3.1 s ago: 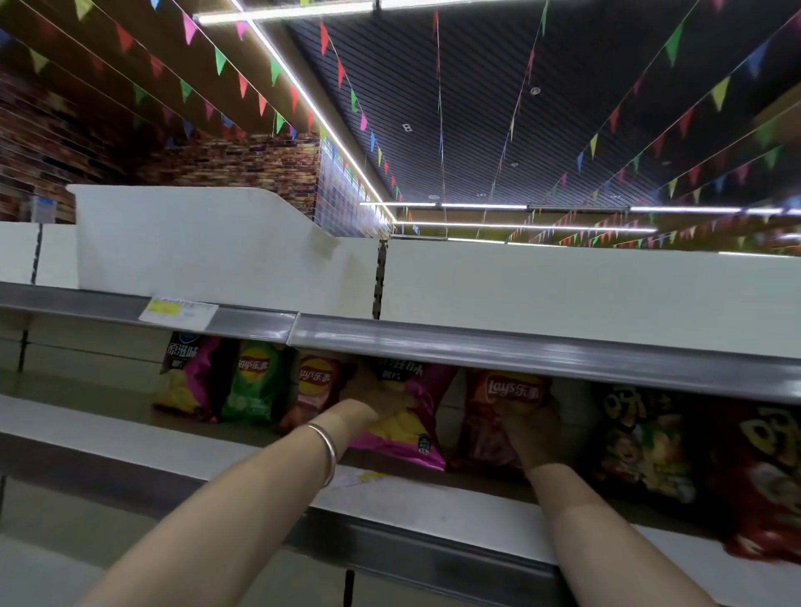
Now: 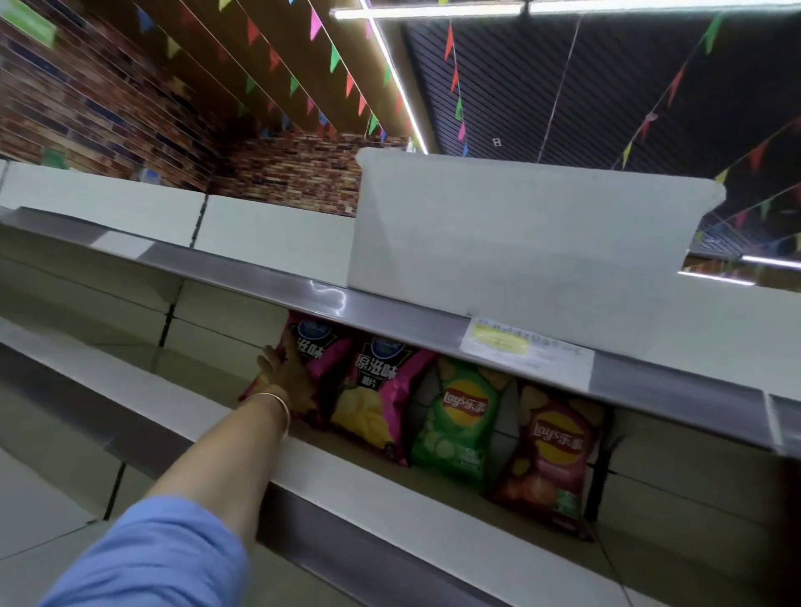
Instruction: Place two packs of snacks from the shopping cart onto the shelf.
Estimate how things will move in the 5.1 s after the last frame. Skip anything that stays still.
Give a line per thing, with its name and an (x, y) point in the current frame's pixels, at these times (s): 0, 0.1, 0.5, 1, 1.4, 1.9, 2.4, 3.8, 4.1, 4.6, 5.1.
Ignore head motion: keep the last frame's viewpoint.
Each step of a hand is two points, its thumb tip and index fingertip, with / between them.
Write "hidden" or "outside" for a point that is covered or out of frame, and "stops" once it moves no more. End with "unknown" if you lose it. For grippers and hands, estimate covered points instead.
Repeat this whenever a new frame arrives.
red Lay's chip bag: hidden hidden hidden (736, 531) (765, 542) hidden hidden hidden hidden hidden hidden

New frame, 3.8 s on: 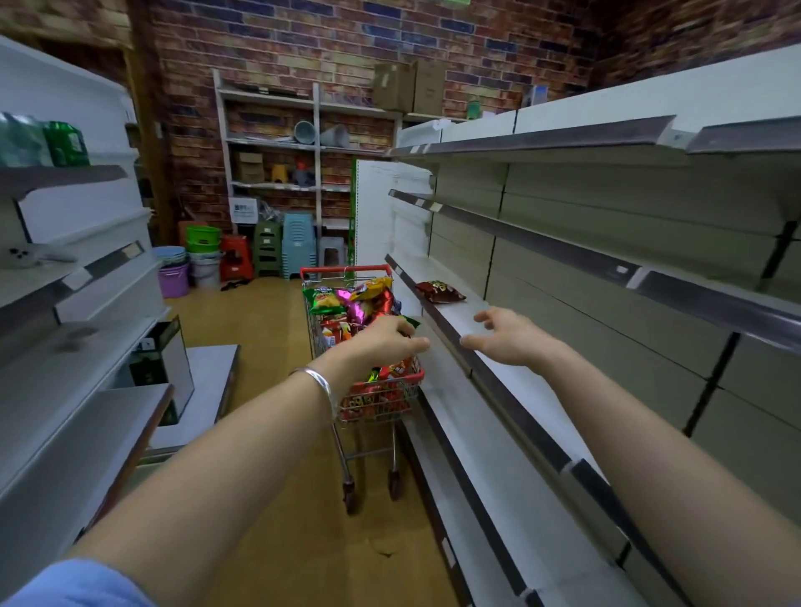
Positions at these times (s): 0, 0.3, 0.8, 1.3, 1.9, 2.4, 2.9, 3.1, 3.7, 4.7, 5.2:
dark red potato stick bag: (441, 293) (441, 293) (441, 293) (441, 293) (441, 293) (437, 290) (435, 291) (404, 281) (372, 309) (334, 308) (345, 306)
dark red potato stick bag: hidden hidden (367, 342) (367, 342) (367, 342) (367, 342) (367, 342) (367, 342) (367, 342) (360, 334) (352, 278)
left hand: (432, 339)/(415, 331) (393, 331)/(378, 331) (360, 325)/(354, 331) (365, 329)/(356, 333) (374, 326)/(347, 333) (372, 310)/(348, 310) (353, 302)/(334, 307) (357, 284)/(340, 289) (365, 297)/(361, 289) (335, 293)/(331, 300) (340, 288)/(345, 294)
right hand: (462, 335)/(476, 313) (419, 326)/(431, 311) (381, 314)/(393, 310) (380, 317)/(392, 316) (400, 296)/(405, 292) (419, 294)/(433, 279) (436, 291)/(437, 280) (416, 280)/(407, 267) (382, 288)/(364, 287) (355, 330)/(355, 325) (348, 283)/(349, 278)

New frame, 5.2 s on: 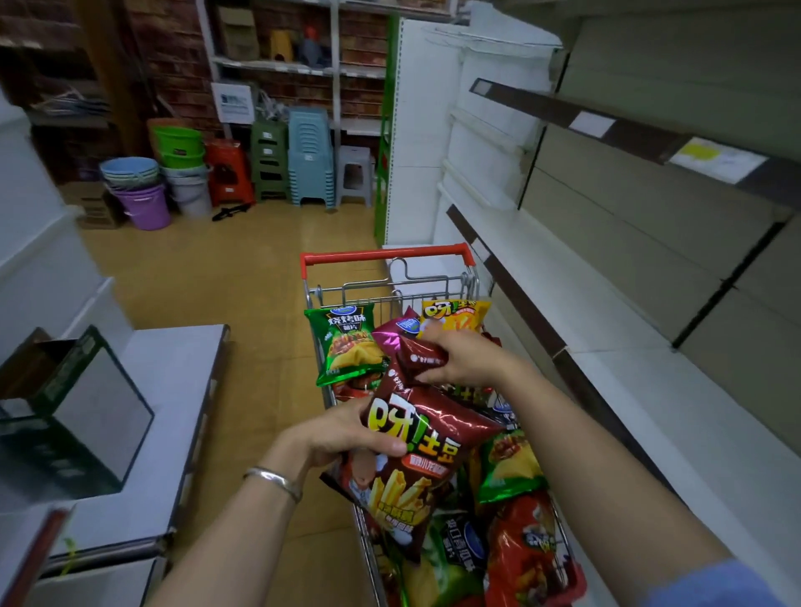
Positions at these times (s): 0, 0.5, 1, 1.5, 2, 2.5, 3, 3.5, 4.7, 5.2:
dark red potato stick bag: (411, 456) (503, 476) outside hidden hidden hidden hidden hidden hidden hidden
dark red potato stick bag: (428, 367) (544, 373) outside hidden hidden hidden hidden hidden hidden hidden
left hand: (409, 461)/(411, 419) (499, 474)/(504, 427) outside unknown
right hand: (418, 379)/(416, 348) (527, 340)/(558, 299) outside unknown

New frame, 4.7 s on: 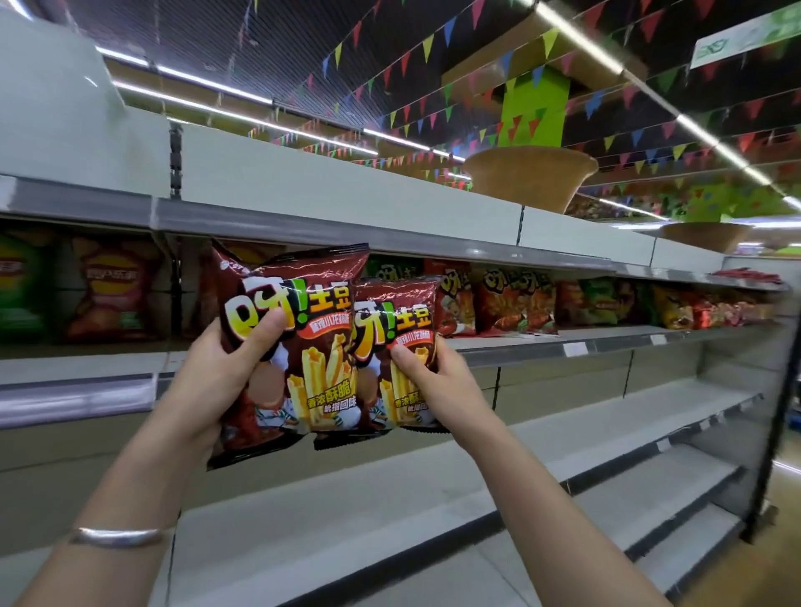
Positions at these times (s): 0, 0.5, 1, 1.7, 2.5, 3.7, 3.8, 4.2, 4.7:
dark red potato stick bag: (289, 352) (320, 336) (314, 333) (315, 309) (317, 307) (341, 302) (342, 303) (345, 302) (347, 298)
dark red potato stick bag: (394, 357) (417, 359) (408, 328) (369, 301) (356, 298) hidden hidden hidden hidden
left hand: (292, 311)/(288, 306) (356, 303)/(331, 307) (334, 290)/(331, 317) (322, 281)/(330, 294) (351, 266)/(303, 273) (371, 285)/(335, 279) (371, 284)/(337, 278) (376, 282)/(336, 276) (365, 299)/(320, 284)
right hand: (393, 345)/(396, 343) (421, 327)/(417, 342) (407, 293)/(410, 318) (377, 307)/(373, 310) (349, 286)/(354, 290) (365, 282)/(375, 280) (365, 282)/(375, 279) (367, 281)/(384, 274) (378, 282)/(393, 268)

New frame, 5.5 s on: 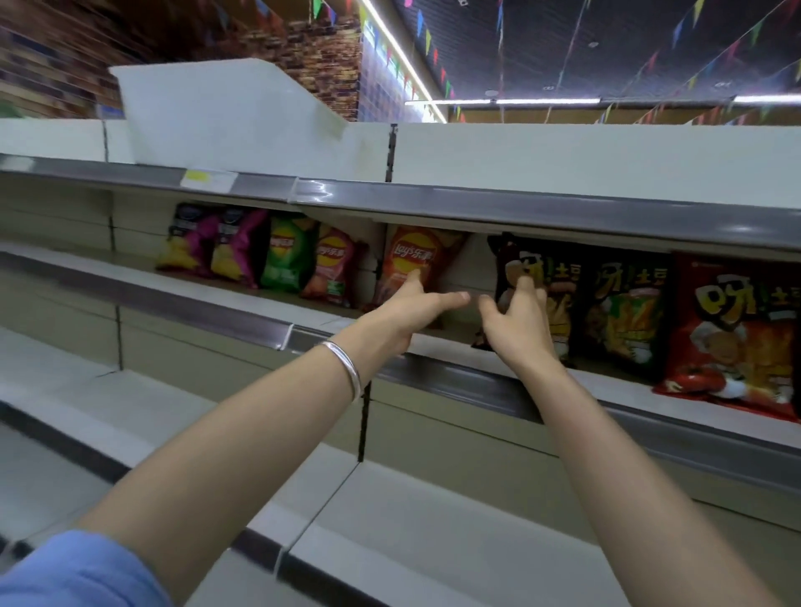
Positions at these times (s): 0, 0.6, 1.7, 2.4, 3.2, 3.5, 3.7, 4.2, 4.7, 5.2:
left hand: (475, 293)/(417, 269) (218, 297)/(203, 280) outside outside outside outside outside outside outside outside
right hand: (483, 293)/(511, 279) (244, 312)/(277, 275) outside outside outside outside outside outside outside outside

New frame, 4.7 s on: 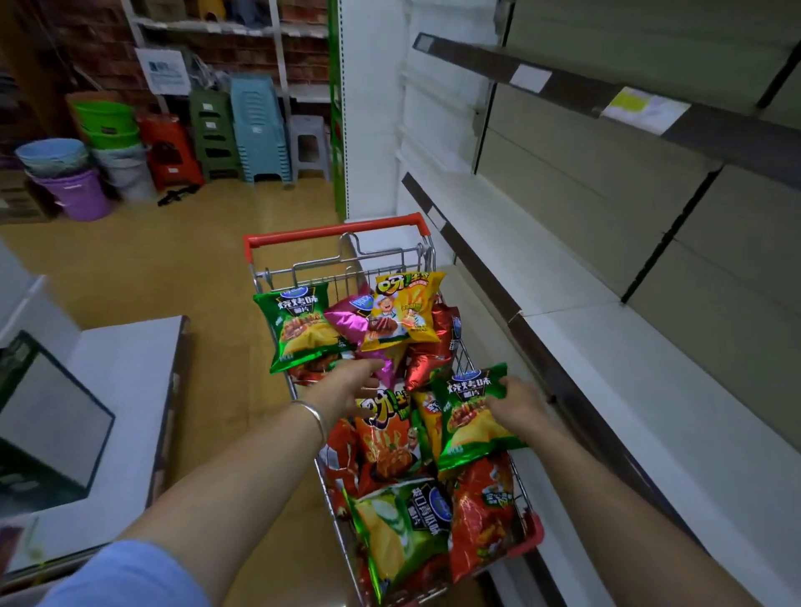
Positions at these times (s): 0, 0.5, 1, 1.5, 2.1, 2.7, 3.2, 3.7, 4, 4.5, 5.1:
green barbecue chip bag: (476, 415) (472, 419) (468, 423) (458, 420) (466, 416) (497, 401) (519, 366) (614, 405) outside hidden hidden
light green cucumber chip bag: (403, 527) (403, 527) (412, 526) (411, 527) (414, 533) (375, 562) (352, 436) (423, 371) (605, 440) outside hidden
left hand: (385, 365)/(381, 374) (391, 459)/(390, 463) (412, 514)/(362, 482) (406, 493)/(349, 497) (415, 524)/(396, 514) (344, 568)/(353, 533) (318, 441)/(338, 413) (413, 417)/(411, 399) (519, 501)/(563, 423) outside unknown
right hand: (482, 400)/(498, 388) (466, 412)/(491, 419) (455, 422)/(477, 419) (448, 427)/(483, 413) (451, 424)/(484, 411) (476, 411)/(509, 396) (504, 400)/(534, 360) (602, 502)/(628, 397) outside unknown

